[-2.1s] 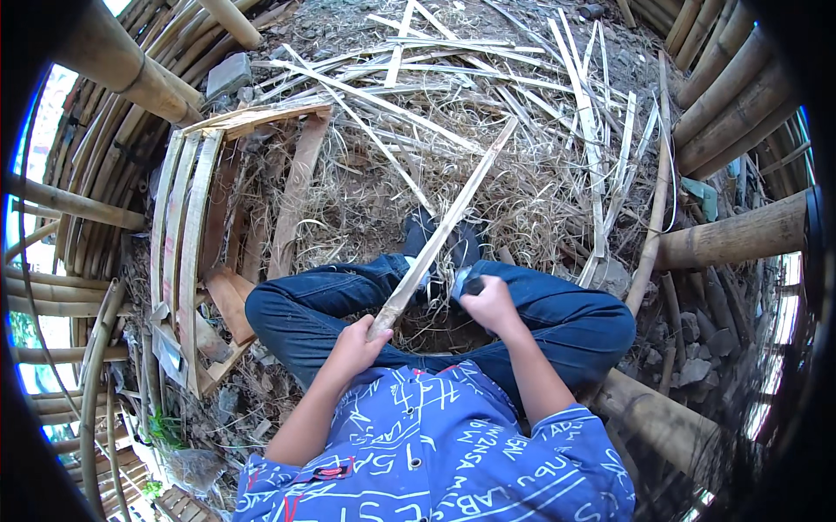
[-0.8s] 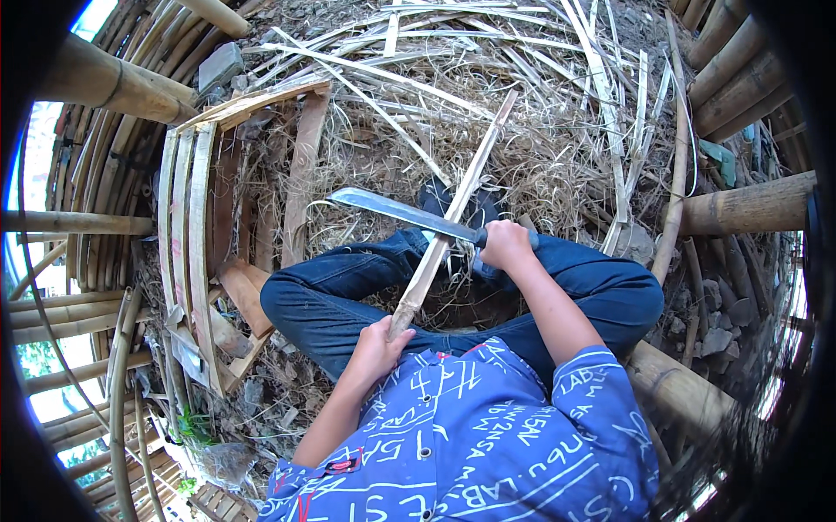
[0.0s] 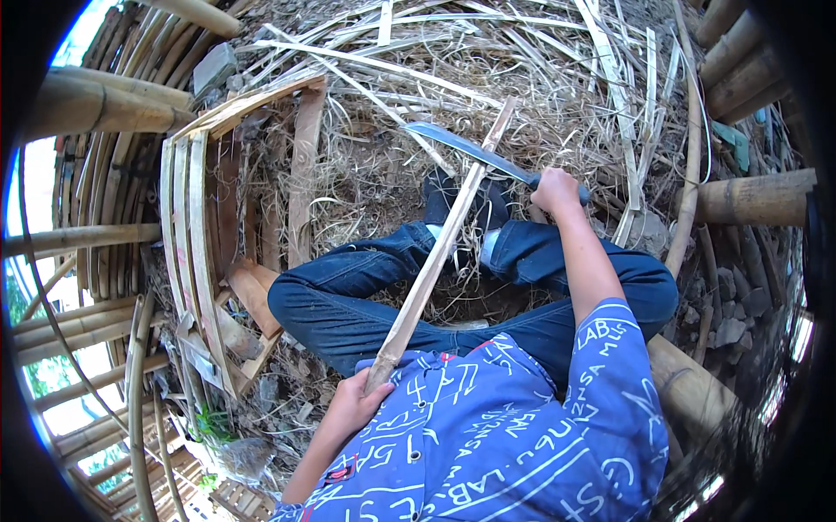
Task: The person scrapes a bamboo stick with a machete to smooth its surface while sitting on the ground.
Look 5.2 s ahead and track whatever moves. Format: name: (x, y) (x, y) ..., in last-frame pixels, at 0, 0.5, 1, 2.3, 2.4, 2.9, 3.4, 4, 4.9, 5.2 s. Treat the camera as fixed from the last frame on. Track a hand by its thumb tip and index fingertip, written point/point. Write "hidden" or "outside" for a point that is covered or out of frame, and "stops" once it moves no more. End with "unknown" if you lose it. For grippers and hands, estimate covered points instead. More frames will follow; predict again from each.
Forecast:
flat bamboo stick: (422, 290) (416, 282) (409, 293) (406, 302) (406, 303) (398, 304) (377, 257) (384, 261) (310, 128) (233, 49)
machete with dark handle: (494, 161) (476, 174) (483, 155) (474, 173) (469, 180) (529, 140) (565, 122) (535, 147) (545, 154) (535, 139)
left hand: (391, 382)/(387, 370) (383, 381)/(379, 372) (373, 401)/(363, 390) (367, 409)/(355, 402) (363, 410)/(350, 405) (337, 427)/(324, 419) (334, 375)/(330, 370) (360, 329)/(361, 333) (312, 189)/(345, 217) (218, 63)/(283, 82)
right hand: (542, 189)/(546, 181) (523, 206)/(527, 196) (530, 182)/(534, 173) (520, 199)/(522, 189) (525, 200)/(527, 190) (564, 181)/(568, 179) (560, 187)/(564, 192) (533, 221)/(537, 222) (531, 211)/(535, 215) (527, 208)/(532, 211)

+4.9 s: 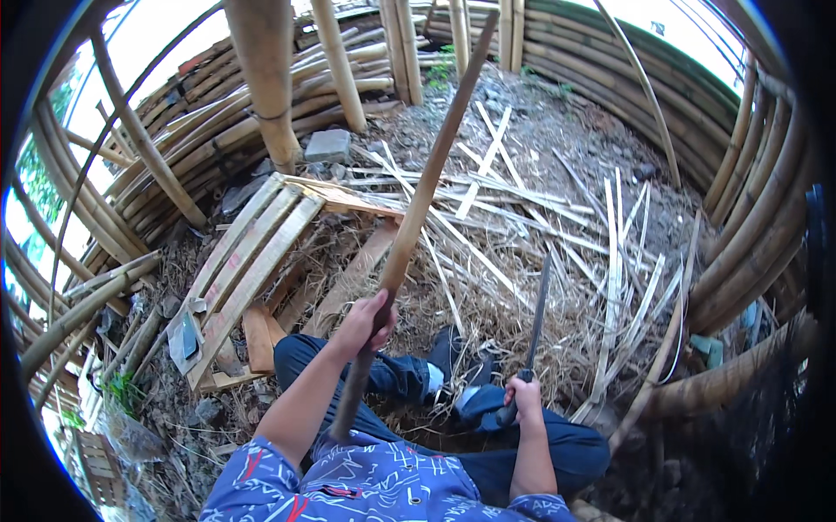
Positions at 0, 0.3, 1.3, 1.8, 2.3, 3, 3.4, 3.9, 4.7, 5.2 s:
flat bamboo stick: (402, 251) (399, 176) (345, 145) (347, 187) (400, 378) (393, 376) (395, 379) (394, 391) (383, 394) (391, 402)
machete with dark handle: (534, 339) (532, 326) (524, 325) (522, 327) (538, 336) (421, 353) (414, 364) (398, 388) (449, 347) (382, 388)
left hand: (382, 288)/(390, 317) (388, 178)/(411, 216) (354, 155)/(320, 141) (344, 203)/(310, 193) (369, 392)/(367, 414) (382, 389)/(363, 389) (379, 398)/(359, 394) (375, 412)/(364, 404) (372, 410)/(354, 408) (380, 427)/(372, 416)
right hand: (509, 378)/(510, 382) (506, 376)/(509, 378) (502, 375)/(503, 379) (502, 377)/(502, 382) (483, 388)/(488, 388) (437, 402)/(445, 397) (446, 405)/(452, 401) (441, 414)/(445, 409) (474, 390)/(480, 389) (423, 419)/(427, 415)

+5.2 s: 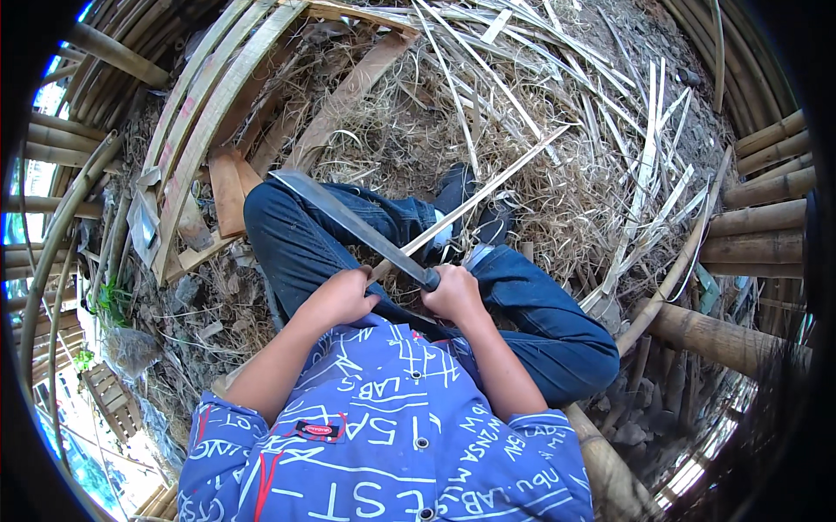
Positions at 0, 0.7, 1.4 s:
machete with dark handle: (379, 243) (472, 196) (529, 179)
left hand: (376, 295)/(367, 280) (354, 299)/(345, 290) (306, 330)/(303, 318)
right hand: (427, 284)/(431, 279) (505, 245)/(513, 244) (535, 220)/(540, 220)

